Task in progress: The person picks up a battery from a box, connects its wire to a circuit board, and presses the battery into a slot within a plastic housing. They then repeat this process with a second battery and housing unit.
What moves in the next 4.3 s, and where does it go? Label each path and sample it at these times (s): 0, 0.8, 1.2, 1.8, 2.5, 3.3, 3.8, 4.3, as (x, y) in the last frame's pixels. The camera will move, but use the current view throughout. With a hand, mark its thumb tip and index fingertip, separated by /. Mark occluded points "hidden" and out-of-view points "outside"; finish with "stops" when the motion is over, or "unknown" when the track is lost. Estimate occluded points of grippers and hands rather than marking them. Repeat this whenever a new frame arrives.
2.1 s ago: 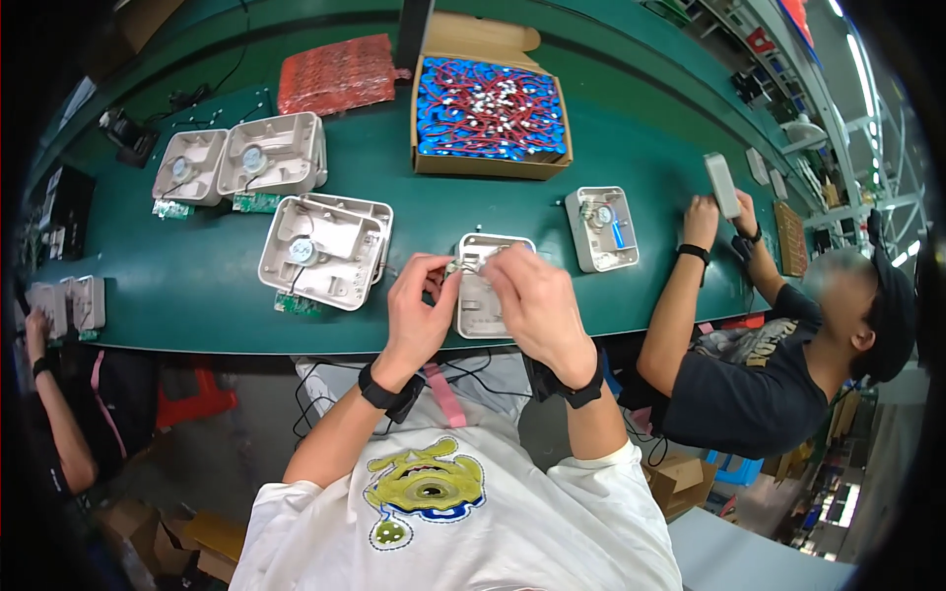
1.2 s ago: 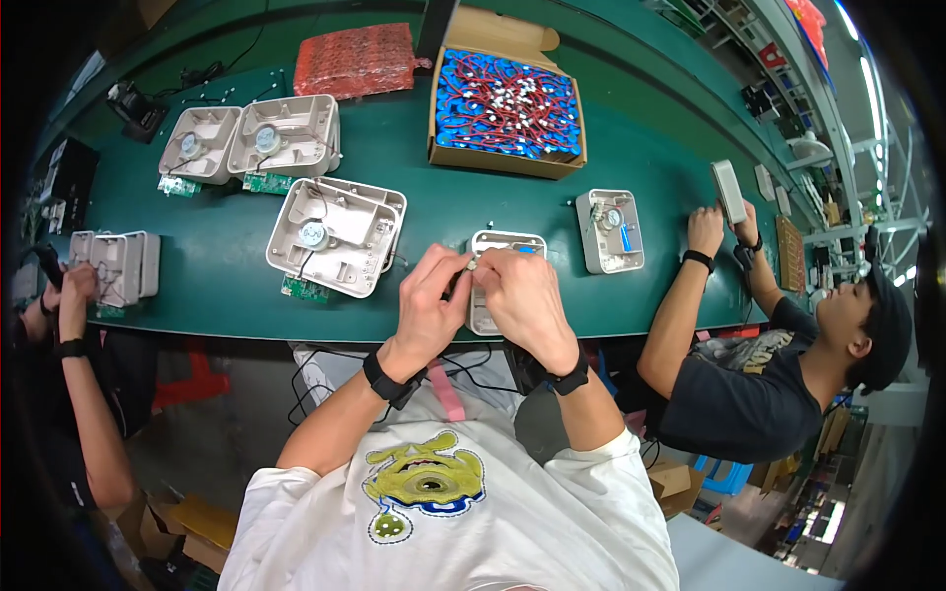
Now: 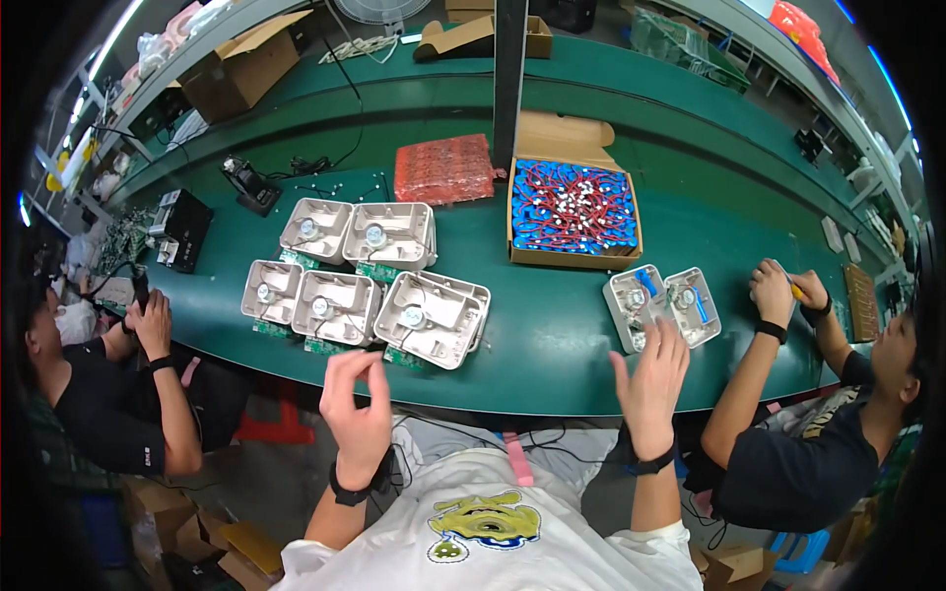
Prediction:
white plastic housing with speaker: (429, 319) (511, 349) (520, 353) stops
white plastic housing with speaker: (480, 310) (550, 349) (553, 359) (557, 374) hidden hidden hidden hidden
small green circuit board: (404, 359) (461, 351) (470, 336) (473, 336) (479, 342) stops
left hand: (389, 369)/(387, 359) (476, 364)/(473, 345) (484, 341)/(475, 329) (486, 341)/(479, 329) (484, 347)/(479, 333) stops
right hand: (613, 355)/(643, 323) (537, 351)/(549, 324) (558, 319)/(567, 311) (549, 312)/(545, 303) (503, 340)/(507, 339) (522, 333)/(526, 326) (505, 338)/(510, 334) (506, 337)/(511, 336)

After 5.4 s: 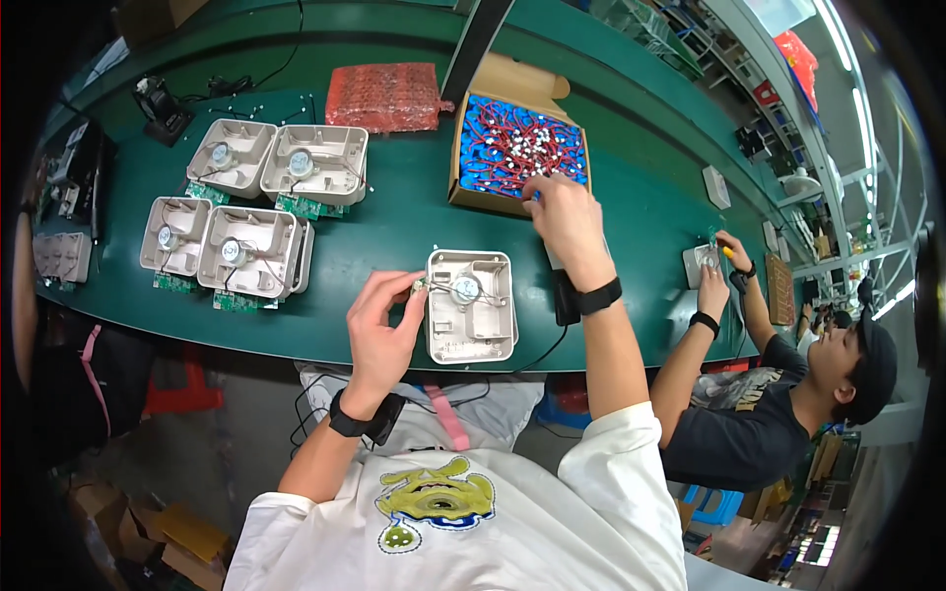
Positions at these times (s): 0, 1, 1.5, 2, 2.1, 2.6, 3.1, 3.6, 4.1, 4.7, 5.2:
white plastic housing with speaker: (469, 306) (469, 306) (469, 306) (469, 306) (469, 306) (469, 306) (466, 301) (546, 293) (568, 267) (579, 262) (579, 262)
white plastic housing with speaker: (517, 330) (517, 330) (517, 330) (517, 330) (517, 330) (517, 330) (517, 330) (517, 330) (492, 303) (473, 312) (471, 317)
blue battery with red wire: hidden (510, 295) (494, 296) (487, 298) (486, 299) (479, 301) (489, 284) (559, 293) (587, 269) (589, 255) (589, 255)
small green circuit board: hidden (418, 283) (424, 284) (424, 301) (424, 303) (422, 294) hidden hidden hidden (588, 289) (588, 289)
small green circuit board: hidden hidden hidden hidden hidden hidden hidden (446, 326) (440, 312) (420, 312) (421, 314)
right hand: (538, 197)/(538, 186) (553, 239)/(550, 230) (487, 262)/(483, 263) (447, 291)/(451, 290) (446, 291)/(451, 291) (473, 309)/(493, 269) (440, 350)/(500, 282) (520, 330)/(564, 275) (558, 295)/(589, 252) (492, 335)/(477, 323) (507, 287)/(499, 281)

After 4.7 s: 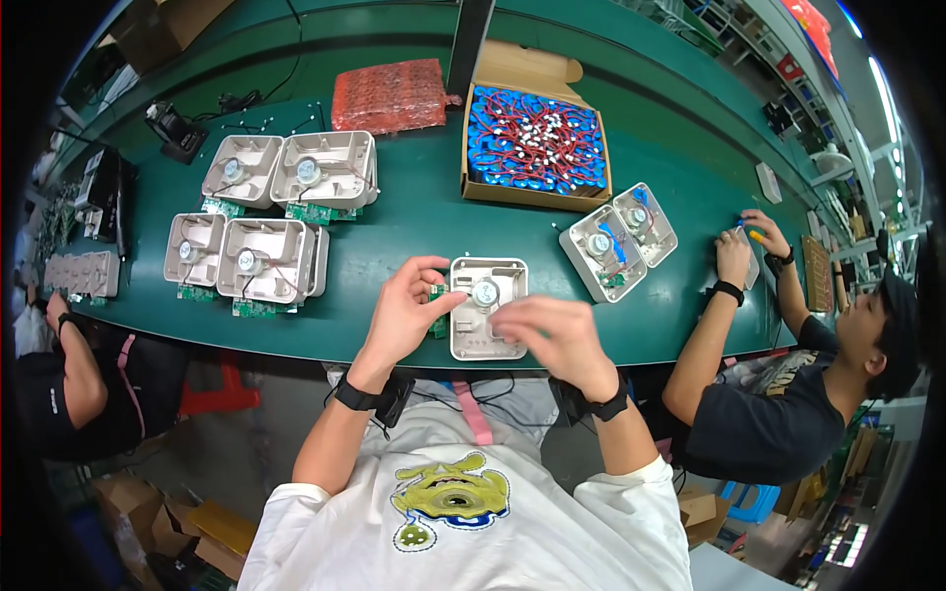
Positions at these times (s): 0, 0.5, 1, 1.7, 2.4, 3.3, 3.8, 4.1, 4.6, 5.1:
blue battery with red wire: hidden hidden hidden hidden hidden (531, 179) (517, 285) (502, 286) hidden hidden
left hand: (458, 299)/(449, 265) (450, 309)/(442, 283) (448, 312)/(444, 295) (451, 313)/(447, 301) (447, 308)/(444, 296) stops
right hand: (509, 331)/(492, 319) (520, 281)/(512, 274) (509, 285)/(504, 288) (469, 302)/(471, 304) (469, 294)/(472, 291) (540, 184)/(541, 171) (547, 262)/(545, 255) (533, 251)/(528, 242) (486, 291)/(483, 289) (464, 309)/(467, 305)

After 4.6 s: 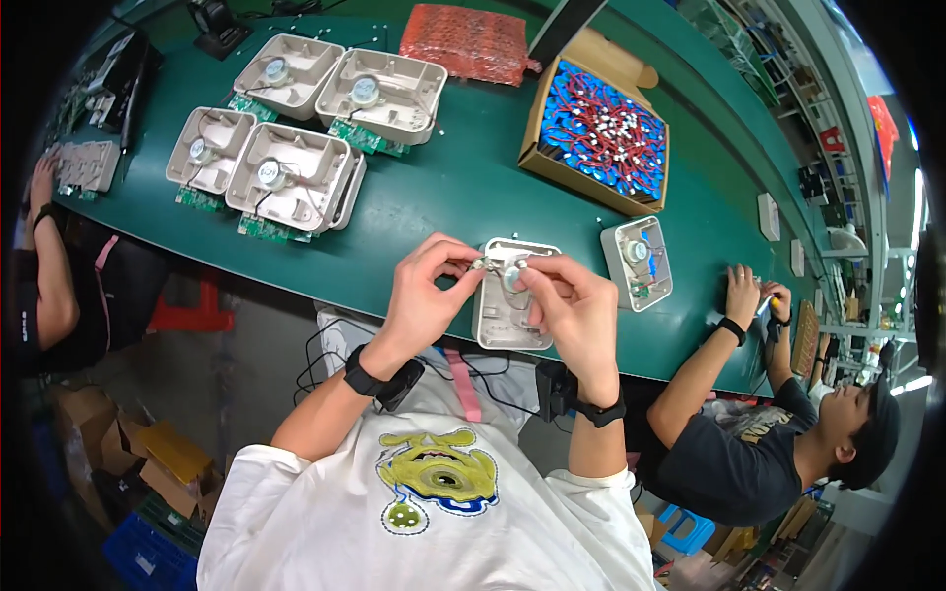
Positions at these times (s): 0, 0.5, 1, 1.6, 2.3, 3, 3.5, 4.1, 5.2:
white plastic housing with speaker: (516, 294) (516, 294) (516, 294) (516, 294) (516, 294) (516, 294) (516, 294) (512, 282) (655, 269)
white plastic housing with speaker: (208, 149) (208, 149) (208, 149) (208, 149) (208, 149) (208, 149) (208, 149) (208, 149) (250, 167)
blue battery with red wire: hidden hidden hidden hidden (542, 263) hidden hidden (539, 280) (669, 273)
small green circuit board: (479, 266) (484, 272) (477, 264) (476, 262) (501, 269) (490, 280) (483, 288) hidden (657, 282)
small green circuit board: (200, 199) (200, 199) (200, 199) (200, 199) (200, 199) (200, 199) (200, 199) (200, 199) (240, 218)
left hand: (477, 274)/(476, 259) (477, 279)/(480, 261) (476, 272)/(479, 253) (475, 269)/(481, 253) (490, 272)/(493, 259) (493, 282)/(496, 272) (493, 279)/(500, 264) (504, 308)/(506, 298) (240, 186)/(238, 160)
right hand: (528, 271)/(522, 268) (495, 284)/(498, 280) (518, 275)/(519, 272) (535, 280)/(540, 279) (512, 287)/(514, 291) (514, 284)/(513, 283) (510, 280)/(515, 278) (474, 318)/(520, 269) (389, 296)/(393, 224)

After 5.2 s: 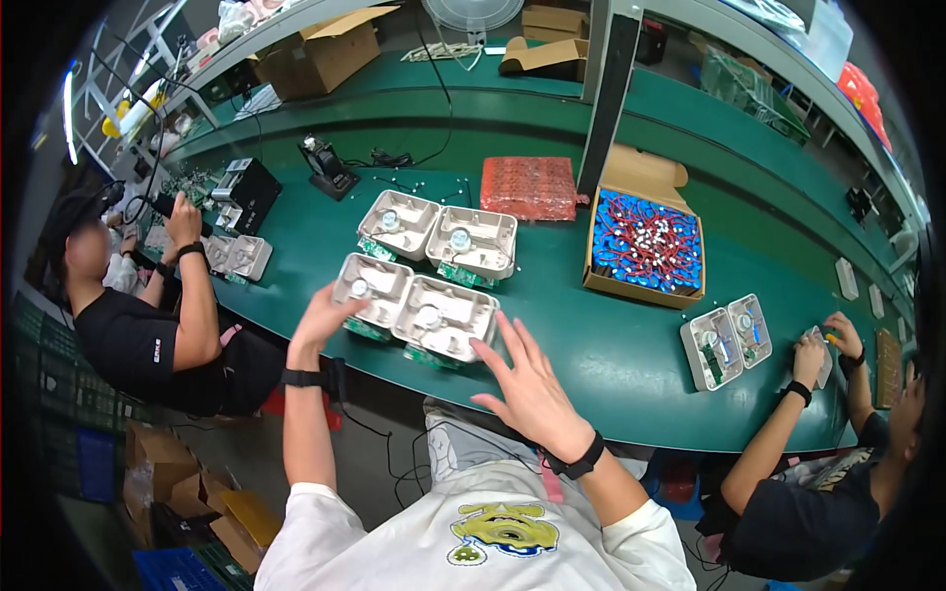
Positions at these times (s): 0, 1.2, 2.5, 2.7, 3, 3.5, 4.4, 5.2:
white plastic housing with speaker: (372, 290) (569, 373) stops
blue battery with red wire: hidden hidden hidden hidden hidden hidden (673, 281) (650, 311)
small green circuit board: (365, 328) (515, 379) (536, 367) (538, 370) (535, 378) (531, 383) (525, 365) (531, 362)
left hand: (365, 303)/(362, 283) (522, 385)/(514, 374) (535, 375)/(531, 361) (538, 377)/(535, 362) (538, 381)/(539, 361) (537, 380)/(540, 360) (526, 371)/(529, 352) (529, 368)/(534, 350)
right hand: (486, 391)/(488, 336) (586, 347)/(584, 340) (573, 381)/(570, 377) (564, 371)/(568, 370) (559, 371)/(564, 370) (558, 373)/(561, 368) (668, 286)/(671, 276) (681, 274)/(676, 264)

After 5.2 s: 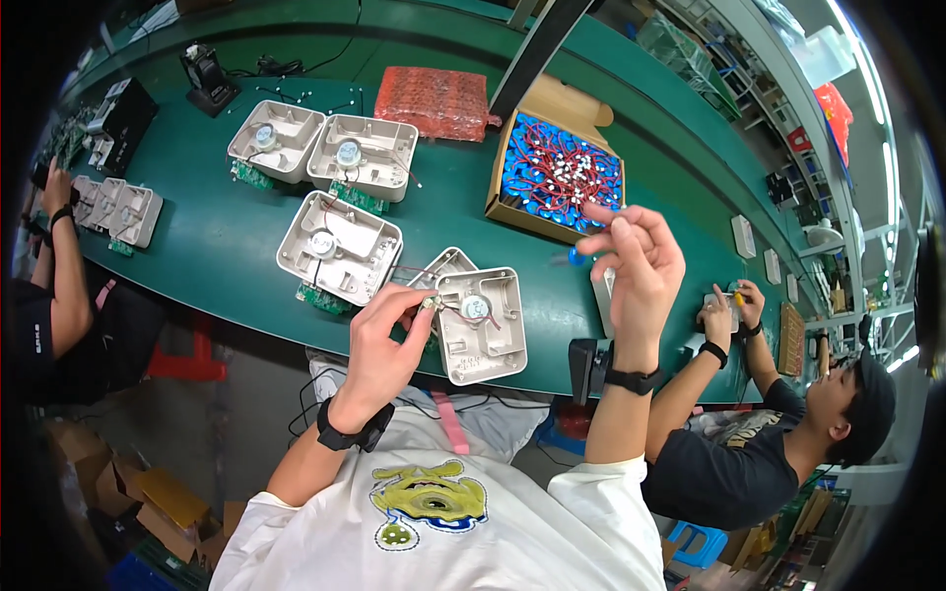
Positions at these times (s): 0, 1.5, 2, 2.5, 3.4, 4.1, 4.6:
white plastic housing with speaker: (482, 325) (482, 325) (482, 325) (482, 325) (467, 325) (499, 302) (577, 291)
white plastic housing with speaker: (442, 275) (442, 275) (442, 275) (442, 275) (442, 275) (442, 275) (450, 301)
blue battery with red wire: (576, 257) hidden hidden hidden (494, 311) hidden hidden
small green circuit board: (427, 304) (432, 305) (432, 312) (433, 311) (444, 315) (493, 332) hidden
left hand: (426, 313)/(432, 292) (435, 310)/(438, 287) (434, 315)/(435, 292) (436, 314)/(434, 293) (447, 312)/(439, 294) (417, 328)/(429, 303) (431, 333)/(412, 288)
right hand: (618, 221)/(611, 209) (477, 301)/(475, 295) (460, 314)/(461, 307) (457, 311)/(463, 307) (436, 372)/(486, 291) (473, 329)/(528, 269) (561, 320)/(584, 272)

